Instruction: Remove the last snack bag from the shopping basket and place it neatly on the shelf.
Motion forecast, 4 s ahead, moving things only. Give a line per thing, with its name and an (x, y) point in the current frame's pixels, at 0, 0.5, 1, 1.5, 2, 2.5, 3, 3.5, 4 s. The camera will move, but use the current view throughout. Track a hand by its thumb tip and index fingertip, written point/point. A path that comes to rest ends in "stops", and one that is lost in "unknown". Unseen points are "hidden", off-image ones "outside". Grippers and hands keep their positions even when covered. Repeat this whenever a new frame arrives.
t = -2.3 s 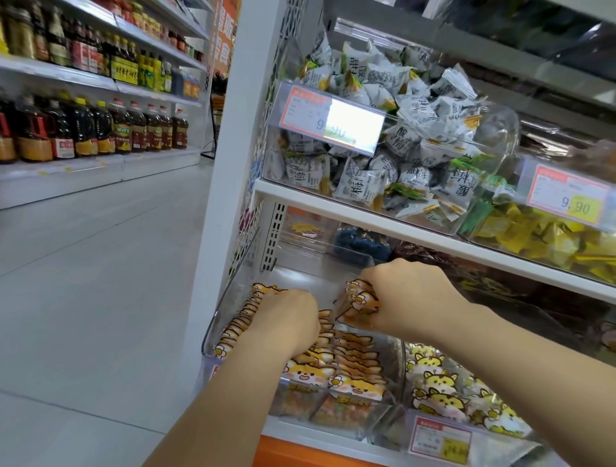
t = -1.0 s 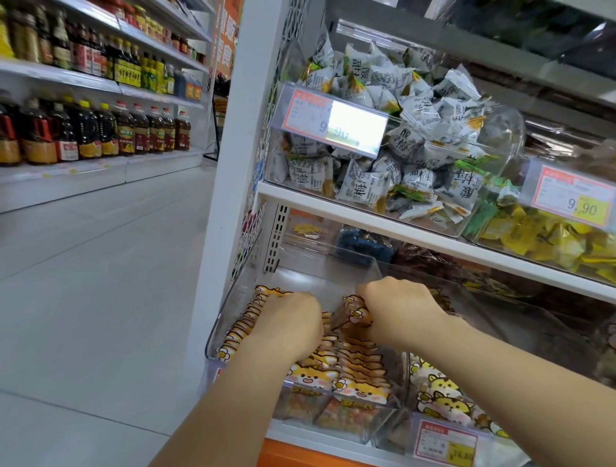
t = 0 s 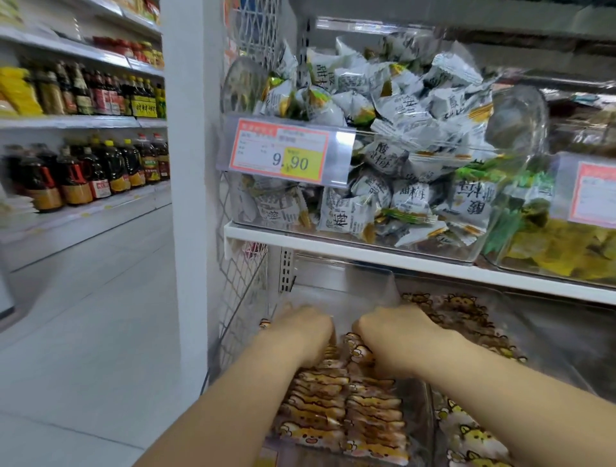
orange fox candy bags: (359, 350) (363, 361) (364, 361) (354, 359) (358, 365) (356, 361) (359, 358) (361, 354) (390, 374)
left hand: (314, 347)/(337, 346) (340, 371)/(345, 345) (323, 359)/(335, 352) (317, 347)/(333, 342) (319, 351)/(331, 339) (319, 353)/(333, 344) (320, 355)/(336, 342) (317, 361)/(335, 339) (348, 414)/(374, 384)
right hand: (372, 356)/(366, 341) (363, 390)/(358, 356) (359, 375)/(367, 349) (356, 371)/(363, 347) (382, 354)/(379, 353) (394, 378)/(377, 376) (390, 388)/(382, 388) (378, 350)/(370, 350) (463, 447)/(420, 431)

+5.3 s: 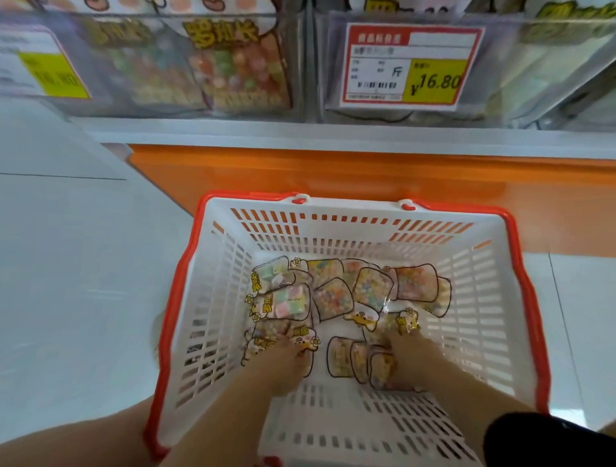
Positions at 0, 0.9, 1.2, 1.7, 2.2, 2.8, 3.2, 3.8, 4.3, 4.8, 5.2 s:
orange fox candy bags: (395, 327) (368, 311) (363, 236) hidden outside outside outside outside outside outside outside
left hand: (294, 362)/(290, 359) (363, 318)/(358, 297) (316, 245)/(321, 198) unknown
right hand: (388, 378)/(387, 347) (369, 325)/(392, 302) (454, 262)/(406, 221) unknown

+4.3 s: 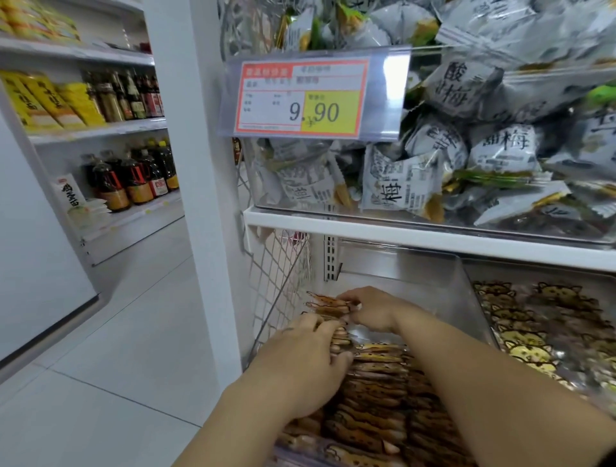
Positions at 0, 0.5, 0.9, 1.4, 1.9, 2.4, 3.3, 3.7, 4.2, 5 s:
orange fox candy bags: (330, 305) (324, 304) (326, 309) (320, 314) stops
left hand: (353, 349)/(342, 318) (348, 348)/(331, 307) (346, 348)/(331, 312) (385, 443)/(381, 377) outside outside outside outside outside outside
right hand: (346, 321)/(333, 302) (343, 328)/(331, 307) (354, 321)/(338, 296) (373, 377)/(345, 340) outside outside outside outside outside outside

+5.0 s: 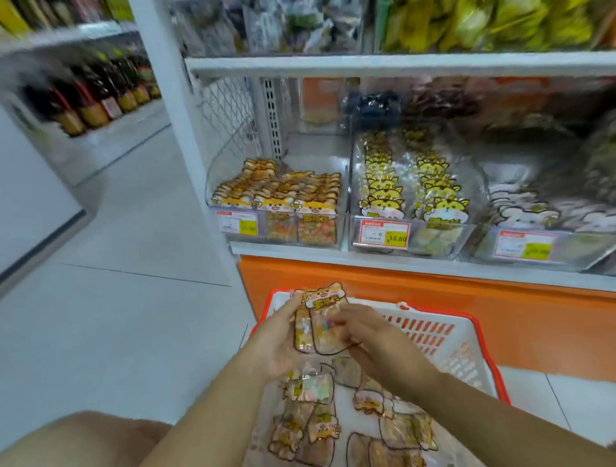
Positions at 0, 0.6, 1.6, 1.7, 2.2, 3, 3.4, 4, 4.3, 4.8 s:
orange fox candy bags: (322, 320) (298, 250) (305, 145) (304, 153) (302, 171) (302, 174) (300, 176) (295, 174) stops
left hand: (306, 301)/(329, 311) (290, 261)/(297, 229) (260, 167)/(270, 162) (260, 170)/(269, 170) (259, 173)/(269, 172) (265, 164)/(270, 166) (264, 166)/(270, 166) (264, 168)/(271, 168) (265, 165)/(273, 166) (271, 166)/(284, 164)
right hand: (344, 347)/(345, 347) (305, 247)/(297, 210) (316, 141)/(303, 134) (313, 147)/(303, 140) (315, 168)/(307, 165) (313, 171)/(296, 172) (310, 176)/(294, 173) (302, 175)/(291, 171) (293, 177)/(291, 167) (297, 176)/(295, 169)

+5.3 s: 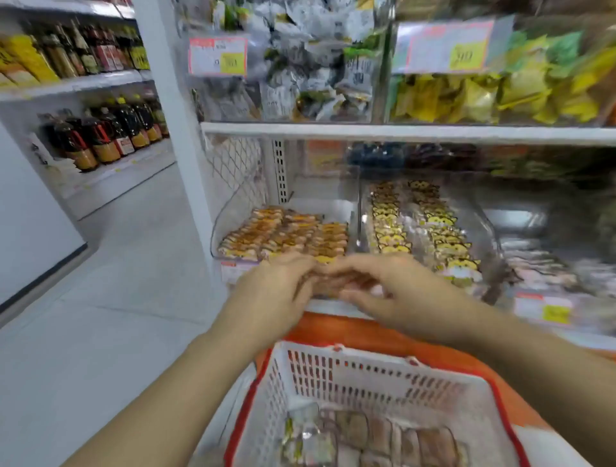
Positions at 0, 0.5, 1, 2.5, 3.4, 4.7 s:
orange fox candy bags: hidden outside outside (394, 442) (366, 346) (306, 215)
left hand: (312, 281)/(321, 277) outside outside (351, 466)/outside (336, 345)/(358, 342) (268, 250)/(256, 215)
right hand: (340, 295)/(317, 279) outside outside (409, 446)/(414, 451) (373, 316)/(366, 307) (330, 238)/(309, 210)

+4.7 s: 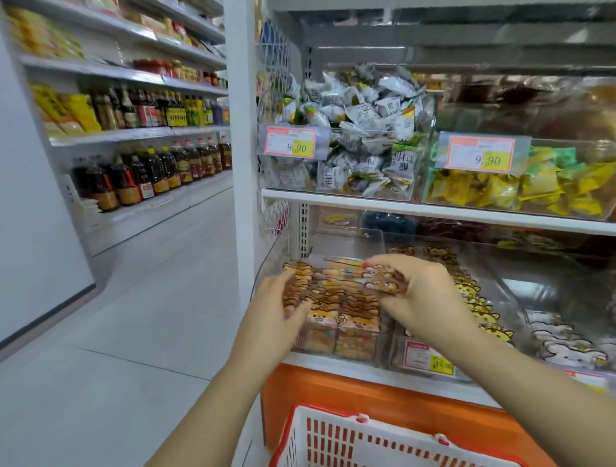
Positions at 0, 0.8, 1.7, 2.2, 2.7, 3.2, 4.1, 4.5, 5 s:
orange fox candy bags: (364, 275) (355, 253) (338, 266) (336, 265) (340, 266) (335, 269) (331, 269) (329, 265) (330, 263)
left hand: (312, 302)/(300, 268) (343, 279)/(350, 277) (301, 267)/(301, 264) (292, 262)/(299, 259) (292, 262)/(300, 257) (293, 263)/(300, 263) (327, 279)/(330, 264) (326, 275)/(328, 268) (325, 278)/(325, 266)
right hand: (374, 296)/(358, 269) (372, 256)/(363, 251) (350, 265)/(342, 262) (347, 265)/(342, 262) (350, 269)/(343, 264) (332, 277)/(330, 261) (334, 273)/(336, 276) (345, 270)/(343, 268) (347, 271)/(344, 268)

